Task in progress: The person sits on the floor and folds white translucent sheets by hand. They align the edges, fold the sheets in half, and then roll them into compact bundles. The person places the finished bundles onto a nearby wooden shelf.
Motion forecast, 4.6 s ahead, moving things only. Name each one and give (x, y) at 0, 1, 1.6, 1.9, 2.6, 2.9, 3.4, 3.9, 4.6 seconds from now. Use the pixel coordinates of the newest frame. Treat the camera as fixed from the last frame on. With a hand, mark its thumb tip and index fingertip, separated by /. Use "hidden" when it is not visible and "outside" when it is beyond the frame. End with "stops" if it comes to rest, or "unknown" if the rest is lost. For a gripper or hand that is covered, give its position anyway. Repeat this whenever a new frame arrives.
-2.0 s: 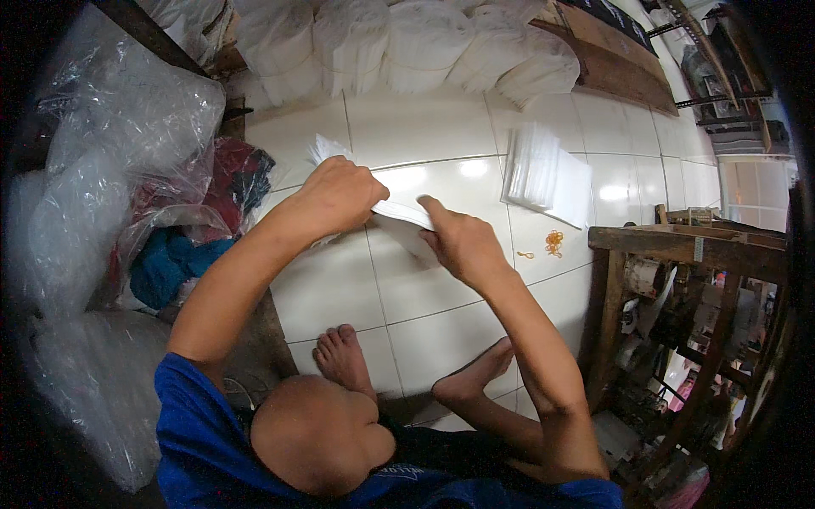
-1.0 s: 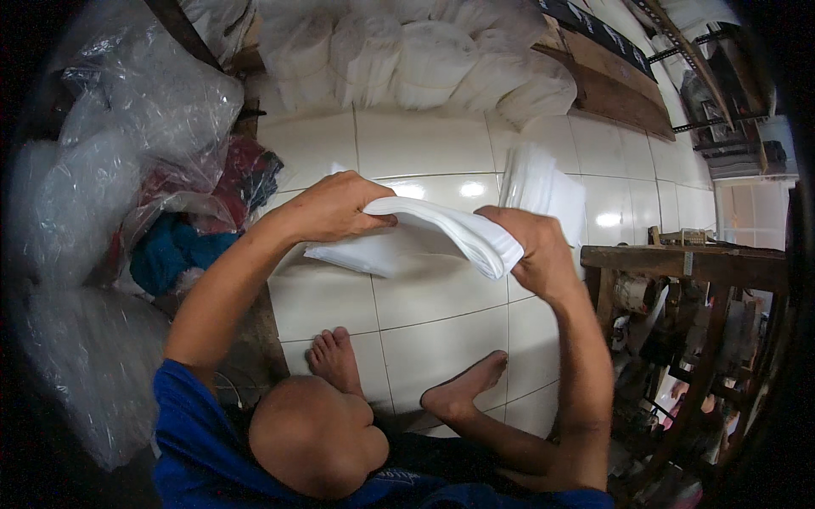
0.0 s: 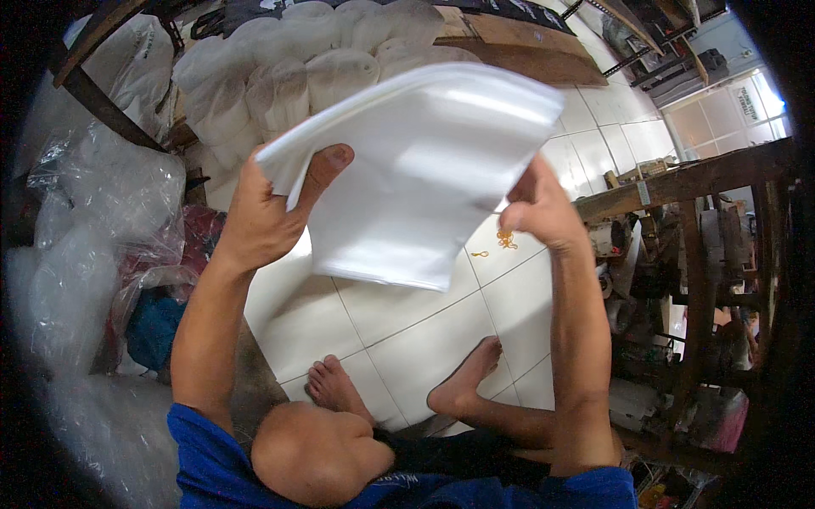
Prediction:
stack of white translucent sheets: (407, 172) (369, 141) (423, 113) (509, 123) (488, 179) (482, 179) (478, 184) stops
left hand: (348, 160)/(351, 146) (326, 71)/(329, 88) (387, 60)/(389, 84) (483, 99)/(469, 120) (484, 186)/(471, 190) (476, 191)/(465, 199) (465, 171)/(438, 170) (474, 170)/(439, 169) (479, 166)/(437, 170)
right hand: (499, 211)/(488, 121) (486, 224)/(425, 189) (475, 138)/(464, 138) (550, 128)/(549, 119) (519, 170)/(521, 157) (513, 170)/(520, 159) (508, 162)/(529, 165) (511, 172)/(517, 182) (511, 168)/(515, 171)

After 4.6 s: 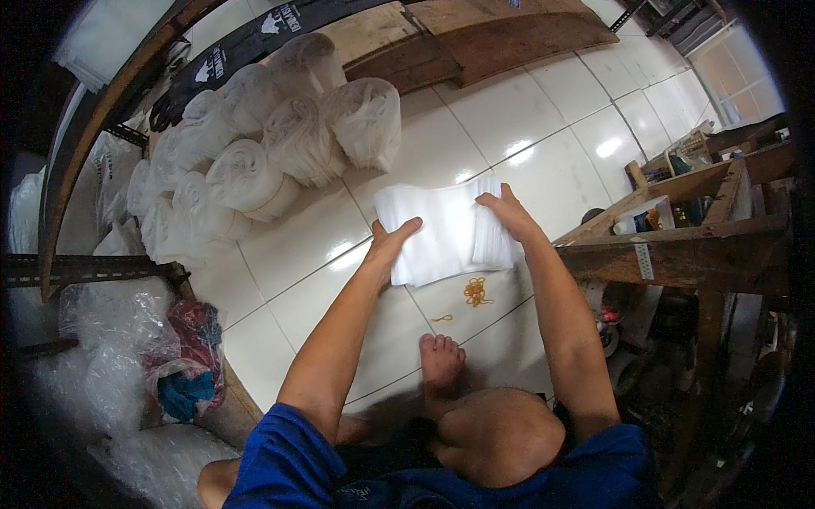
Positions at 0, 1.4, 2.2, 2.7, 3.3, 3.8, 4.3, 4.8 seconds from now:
stack of white translucent sheets: (443, 232) (401, 232) (390, 243) (382, 249) (384, 255) (368, 226) (364, 257) (363, 252)
left hand: (420, 221)/(387, 223) (386, 227)/(369, 234) (392, 258)/(344, 232) (389, 258)/(357, 232) (382, 273)/(356, 240) (381, 280)/(336, 222) (387, 296)/(344, 240) (365, 272)/(343, 224)
right hand: (479, 199)/(496, 191) (406, 261)/(426, 228) (378, 315)/(373, 288) (413, 261)/(426, 238) (390, 281)/(409, 218) (378, 278)/(404, 195) (355, 278)/(340, 196) (314, 286)/(301, 214)

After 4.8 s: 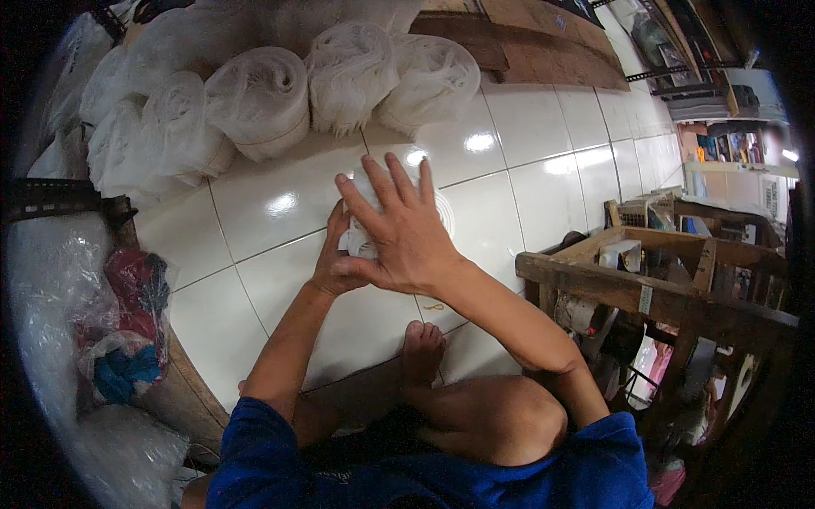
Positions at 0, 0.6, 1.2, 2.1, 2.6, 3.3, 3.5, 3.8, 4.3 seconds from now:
stack of white translucent sheets: (397, 232) (369, 221) (390, 214) (394, 254) (397, 257) (407, 256) (408, 257) (413, 253) (394, 255)
left hand: (386, 253)/(355, 187) (387, 266)/(374, 209) (382, 266)/(377, 215) (379, 265)/(359, 230) (385, 278)/(365, 237) (387, 273)/(374, 233) (388, 272)/(378, 234) (415, 277)/(385, 232) (387, 258)/(385, 240)
right hand: (338, 266)/(343, 171) (350, 251)/(368, 169) (402, 253)/(412, 177) (421, 240)/(433, 210) (397, 279)/(433, 218) (411, 274)/(457, 223) (402, 284)/(462, 224) (398, 289)/(468, 222) (416, 277)/(454, 217)

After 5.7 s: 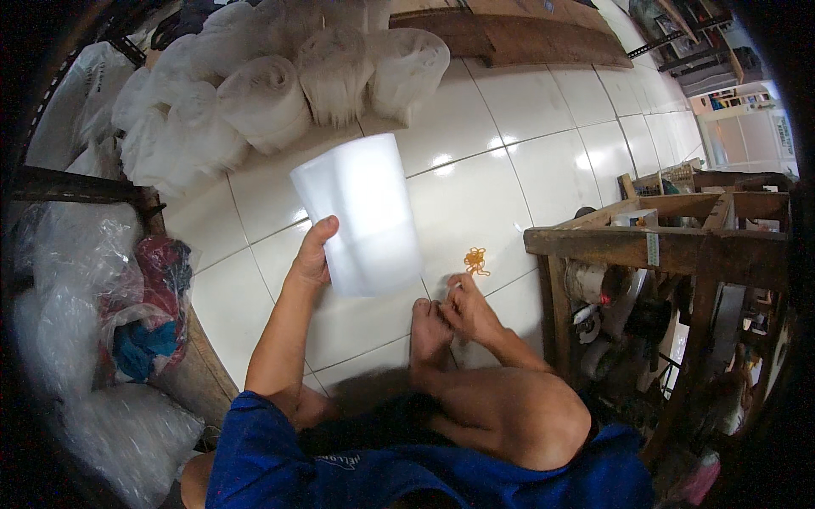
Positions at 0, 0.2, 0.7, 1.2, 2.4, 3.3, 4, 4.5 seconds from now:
stack of white translucent sheets: (363, 216) (370, 225) (386, 237) (393, 245) (446, 317) (453, 313) (454, 329) (458, 351)
orange rubber band: (450, 288) (438, 320) (459, 348) (478, 303) hidden hidden (501, 247) hidden
left hand: (334, 219)/(355, 205) (347, 226)/(362, 210) (369, 241)/(375, 216) (378, 256)/(379, 212) (429, 345)/(449, 289) (427, 338)/(457, 292) (434, 363)/(460, 275) (448, 349)/(461, 291)
right hand: (443, 305)/(451, 305) (428, 337)/(437, 334) (457, 337)/(454, 354) (480, 312)/(475, 286) (515, 264)/(490, 253) (470, 227)/(461, 237) (523, 255)/(495, 244) (413, 346)/(423, 329)

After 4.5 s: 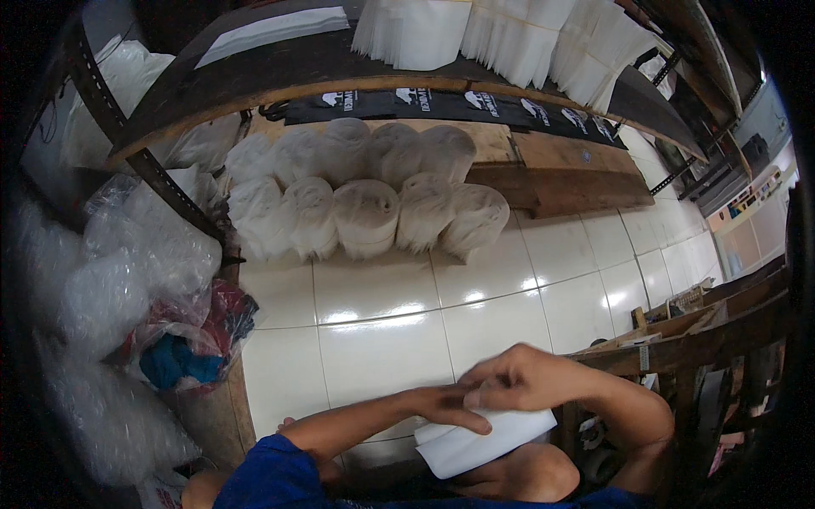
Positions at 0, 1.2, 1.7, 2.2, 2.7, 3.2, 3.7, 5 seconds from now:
stack of white translucent sheets: (484, 435) (486, 419) (481, 412) (447, 334) (442, 325) (480, 372) (459, 304) (436, 327)
orange rubber band: hidden (498, 404) (504, 398) (432, 378) (458, 357) (448, 429) hidden hidden
left hand: (479, 429)/(491, 393) (457, 437)/(476, 383) (479, 417)/(483, 366) (447, 357)/(413, 305) (433, 350)/(413, 291) (438, 412)/(457, 331) (441, 366)/(418, 289) (435, 353)/(418, 305)
right hand: (473, 403)/(474, 400) (540, 408)/(560, 402) (530, 445)/(517, 423) (427, 400)/(422, 390) (477, 363)/(482, 352) (478, 329)/(464, 313) (509, 319)/(491, 286) (398, 344)/(419, 287)

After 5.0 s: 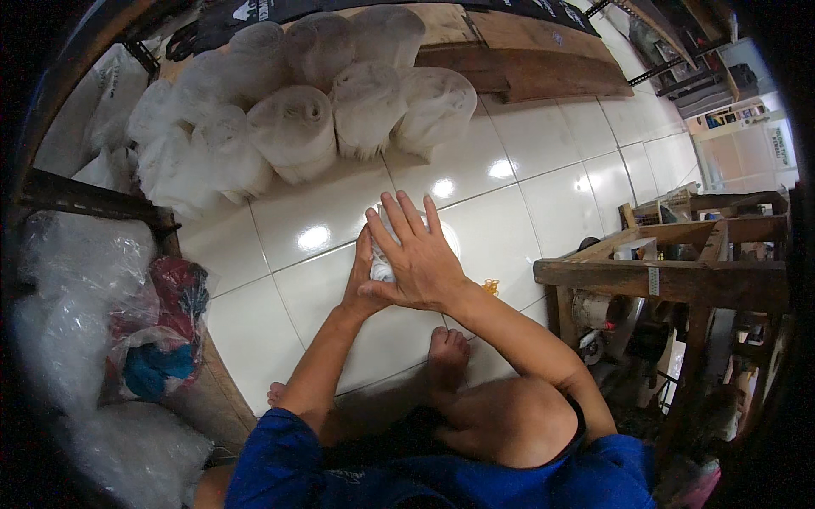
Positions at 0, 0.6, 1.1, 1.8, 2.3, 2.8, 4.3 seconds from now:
stack of white translucent sheets: (407, 252) (432, 248) (421, 262) (431, 251) (421, 248) (440, 245) (233, 228)
left hand: (413, 276)/(383, 227) (415, 291)/(384, 234) (427, 293)/(396, 235) (428, 292)/(401, 232) (426, 299)/(390, 233) (439, 292)/(417, 235) (256, 258)/(211, 236)
right hand: (364, 286)/(376, 210) (354, 284)/(365, 207) (396, 234)/(429, 164) (390, 267)/(418, 184) (392, 254)/(448, 135) (383, 267)/(403, 192) (316, 236)/(308, 239)

